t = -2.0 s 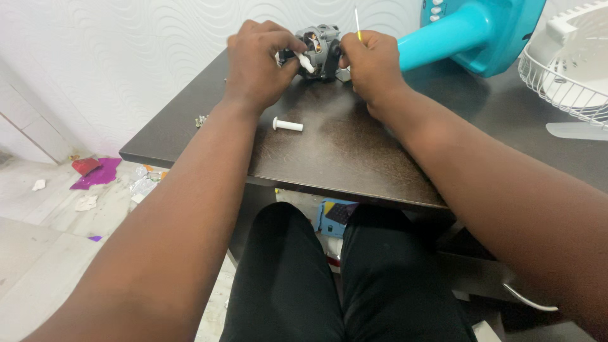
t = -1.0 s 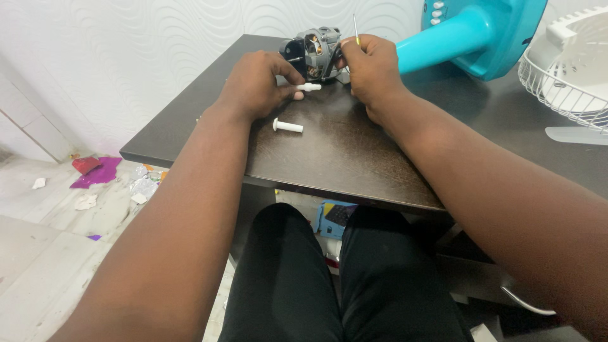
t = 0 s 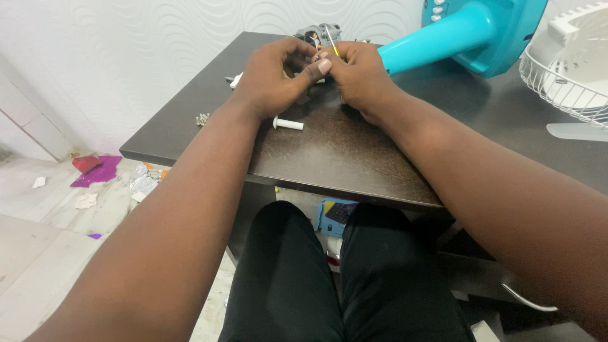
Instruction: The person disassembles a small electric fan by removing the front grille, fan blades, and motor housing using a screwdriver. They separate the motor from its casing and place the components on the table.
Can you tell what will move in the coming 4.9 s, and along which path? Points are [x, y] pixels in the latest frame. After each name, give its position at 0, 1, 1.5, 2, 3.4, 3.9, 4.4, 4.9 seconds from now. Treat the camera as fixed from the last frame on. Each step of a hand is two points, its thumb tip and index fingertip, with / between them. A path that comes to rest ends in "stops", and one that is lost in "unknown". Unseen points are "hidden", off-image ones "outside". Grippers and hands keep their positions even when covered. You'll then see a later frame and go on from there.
yellow-handled screwdriver: [335, 49] [343, 53] [343, 53] [344, 52] [350, 47] [341, 56] stops
black gearbox cover plate: [317, 59] [321, 63] [322, 61] [322, 61] [314, 85] [317, 97] stops
small metal screw: hidden hidden hidden hidden hidden hidden [313, 66] [284, 67]
left hand: [328, 66]/[315, 57] [327, 76]/[313, 61] [328, 73]/[319, 55] [328, 73]/[318, 52] [326, 102]/[313, 79] [314, 72]/[311, 61] [313, 68]/[314, 58] [276, 63]/[274, 59]
right hand: [320, 57]/[315, 67] [325, 61]/[321, 62] [326, 58]/[322, 59] [328, 58]/[324, 64] [330, 55]/[330, 59] [321, 65]/[320, 68] [316, 67]/[317, 72] [314, 66]/[315, 72]

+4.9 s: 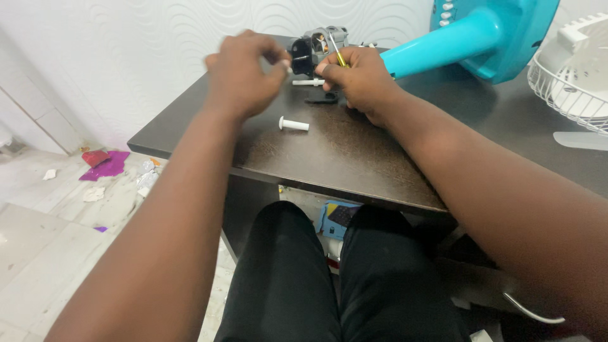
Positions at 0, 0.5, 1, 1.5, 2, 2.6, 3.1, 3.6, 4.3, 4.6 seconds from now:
yellow-handled screwdriver: [341, 59] [337, 61] [339, 62] [339, 61] [345, 60] [335, 75] [353, 108] [406, 112] stops
white plastic pin knob with round head: [295, 124] [295, 124] [295, 124] [295, 124] [295, 124] [311, 98] [317, 92] [329, 82] [432, 80] [469, 102]
small metal screw: [289, 69] [212, 93] [211, 113] [209, 113] hidden hidden hidden hidden hidden hidden
left hand: [281, 66]/[279, 62] [208, 95]/[207, 94] [209, 110]/[208, 114] [203, 110]/[204, 114] [243, 70]/[241, 64] [308, 106]/[295, 106] [313, 100]/[306, 97] [324, 91]/[320, 85] [422, 90]/[418, 87] [471, 115]/[455, 103]
right hand: [318, 69]/[320, 74] [316, 72]/[318, 76] [317, 72]/[319, 76] [318, 72]/[320, 76] [329, 72]/[331, 78] [327, 85]/[339, 87] [328, 107]/[340, 96] [330, 86]/[334, 86] [428, 88]/[432, 86] [466, 111]/[467, 105]

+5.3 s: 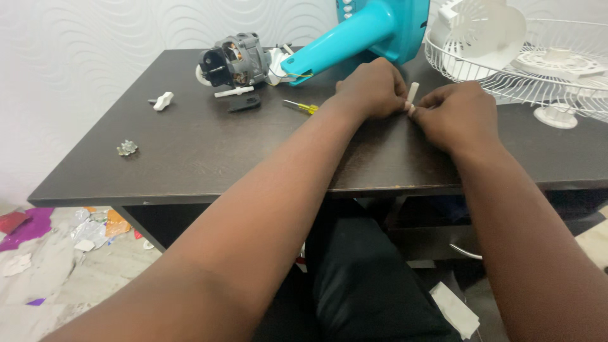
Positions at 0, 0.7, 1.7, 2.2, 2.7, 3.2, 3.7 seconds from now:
yellow-handled screwdriver: [308, 108] [308, 108] [308, 108] [281, 110] [284, 102] [278, 98] [300, 109]
black gearbox cover plate: [244, 104] [244, 104] [244, 104] [244, 104] [245, 102] [252, 94] [287, 74]
white plastic pin knob with round head: [411, 95] [433, 97] [422, 102] stops
left hand: [407, 109]/[400, 100] [421, 94]/[423, 84] [271, 93]/[270, 86] [231, 101]/[220, 96] [249, 112]/[222, 106] [241, 95]/[235, 97] [268, 82]/[266, 73]
right hand: [412, 113]/[423, 110] [433, 109]/[440, 111] [308, 121]/[342, 110] [284, 122]/[295, 108] [284, 111]/[291, 100] [281, 101]/[283, 87] [299, 80]/[305, 84]

